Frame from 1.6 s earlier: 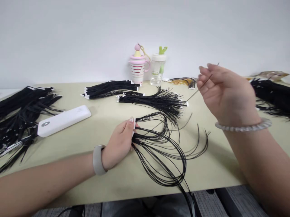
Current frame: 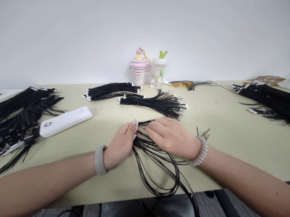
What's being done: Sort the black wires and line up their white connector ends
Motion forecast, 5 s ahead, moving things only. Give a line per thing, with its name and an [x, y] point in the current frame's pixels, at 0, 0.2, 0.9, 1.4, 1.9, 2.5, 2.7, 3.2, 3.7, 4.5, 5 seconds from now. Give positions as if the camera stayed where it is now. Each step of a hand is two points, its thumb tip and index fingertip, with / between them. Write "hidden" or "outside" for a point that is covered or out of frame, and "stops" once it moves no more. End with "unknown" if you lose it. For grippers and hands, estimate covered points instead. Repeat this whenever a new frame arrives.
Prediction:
looped black wire bundle with white connectors: [156, 156] [157, 156] [156, 156] [155, 156] [156, 157] [156, 159] [156, 159] [154, 160] [157, 156] [158, 157] [154, 138]
left hand: [140, 123]/[138, 135] [140, 122]/[139, 136] [140, 121]/[138, 136] [139, 121]/[138, 133] [141, 122]/[139, 136] [142, 123]/[140, 135] [142, 123]/[139, 136] [142, 124]/[139, 137] [142, 123]/[139, 137] [142, 123]/[140, 136] [131, 115]/[133, 127]
right hand: [150, 132]/[151, 134] [149, 133]/[152, 134] [148, 133]/[150, 135] [150, 131]/[153, 134] [146, 133]/[151, 135] [146, 134]/[151, 136] [145, 134]/[150, 135] [146, 131]/[148, 132] [149, 129]/[153, 133] [149, 126]/[153, 130] [173, 119]/[179, 126]

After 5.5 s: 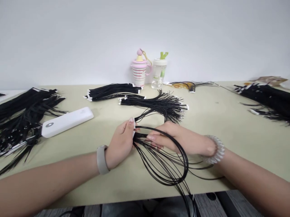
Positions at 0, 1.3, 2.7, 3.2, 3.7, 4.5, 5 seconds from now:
looped black wire bundle with white connectors: [158, 151] [156, 158] [157, 155] [158, 156] [157, 157] [154, 143] [157, 152]
left hand: [137, 120]/[135, 132] [138, 119]/[139, 131] [138, 121]/[139, 133] [140, 122]/[140, 134] [141, 123]/[141, 134] [134, 118]/[136, 129] [136, 121]/[136, 130]
right hand: [151, 140]/[161, 149] [145, 143]/[151, 146] [148, 125]/[150, 131] [148, 125]/[152, 133] [145, 126]/[147, 132] [174, 139]/[182, 150] [146, 140]/[155, 151]

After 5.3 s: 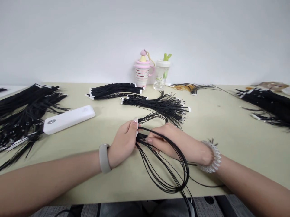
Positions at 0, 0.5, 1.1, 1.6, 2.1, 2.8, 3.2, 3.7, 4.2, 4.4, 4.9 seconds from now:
looped black wire bundle with white connectors: [159, 155] [160, 146] [159, 152] [159, 152] [159, 152] [161, 158] [159, 160] [158, 161] [157, 142] [158, 144] [157, 158]
left hand: [139, 122]/[140, 131] [141, 122]/[141, 131] [140, 121]/[141, 132] [140, 122]/[140, 131] [141, 122]/[141, 133] [144, 124]/[144, 137] [144, 124]/[143, 138] [142, 122]/[142, 135] [135, 118]/[137, 128] [137, 119]/[138, 129] [141, 122]/[140, 132]
right hand: [151, 140]/[158, 147] [188, 101]/[186, 102] [158, 124]/[160, 129] [158, 127]/[160, 132] [155, 127]/[154, 130] [147, 130]/[151, 133] [150, 131]/[152, 134] [147, 130]/[147, 130] [170, 124]/[179, 126] [165, 139]/[180, 144] [148, 142]/[152, 147]

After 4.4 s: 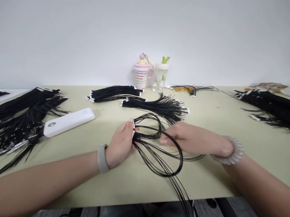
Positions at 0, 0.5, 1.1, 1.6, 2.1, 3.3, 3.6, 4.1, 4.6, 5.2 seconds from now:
looped black wire bundle with white connectors: [156, 146] [156, 159] [159, 150] [158, 151] [159, 158] [157, 147] [155, 146] [157, 154] [158, 149] [158, 154]
left hand: [136, 121]/[137, 131] [140, 124]/[139, 134] [139, 120]/[138, 133] [139, 124]/[139, 134] [139, 123]/[139, 137] [137, 121]/[139, 133] [135, 119]/[138, 132] [137, 122]/[137, 133] stops
right hand: [164, 140]/[178, 146] [147, 144]/[151, 149] [213, 92]/[208, 88] [162, 120]/[161, 119] [152, 129]/[154, 135] [153, 131]/[162, 123] [160, 141]/[182, 145] [149, 141]/[156, 150] [188, 112]/[186, 114] [156, 129]/[154, 131]

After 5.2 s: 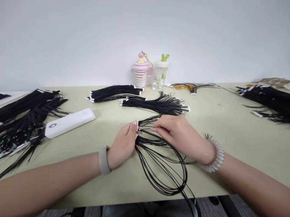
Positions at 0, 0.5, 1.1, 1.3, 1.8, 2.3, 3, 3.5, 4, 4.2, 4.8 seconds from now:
looped black wire bundle with white connectors: [159, 154] [160, 155] [160, 155] [161, 157] [161, 159] [157, 147] [159, 153] [162, 147] [161, 151] [161, 153] [162, 154]
right hand: [157, 128]/[155, 131] [155, 129]/[154, 133] [155, 129]/[155, 132] [153, 131]/[155, 134] [150, 132]/[155, 134] [160, 150]/[181, 153] [157, 142]/[159, 148] [214, 82]/[210, 74] [157, 127]/[158, 132] [153, 128]/[156, 134] [151, 127]/[157, 136]

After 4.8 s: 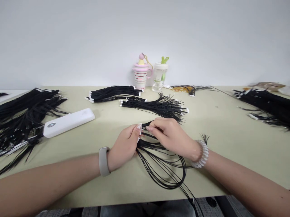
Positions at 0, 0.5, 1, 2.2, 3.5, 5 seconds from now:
looped black wire bundle with white connectors: [161, 155] [161, 155] [161, 156] [157, 145] [155, 144] [160, 155]
left hand: [142, 125]/[142, 138] [143, 125]/[142, 138] [142, 127]/[143, 138] [137, 120]/[139, 133] [138, 121]/[139, 132] [140, 124]/[139, 136]
right hand: [150, 128]/[156, 137] [151, 128]/[157, 137] [148, 130]/[153, 138] [160, 141]/[180, 142] [153, 137]/[158, 142] [153, 130]/[154, 135]

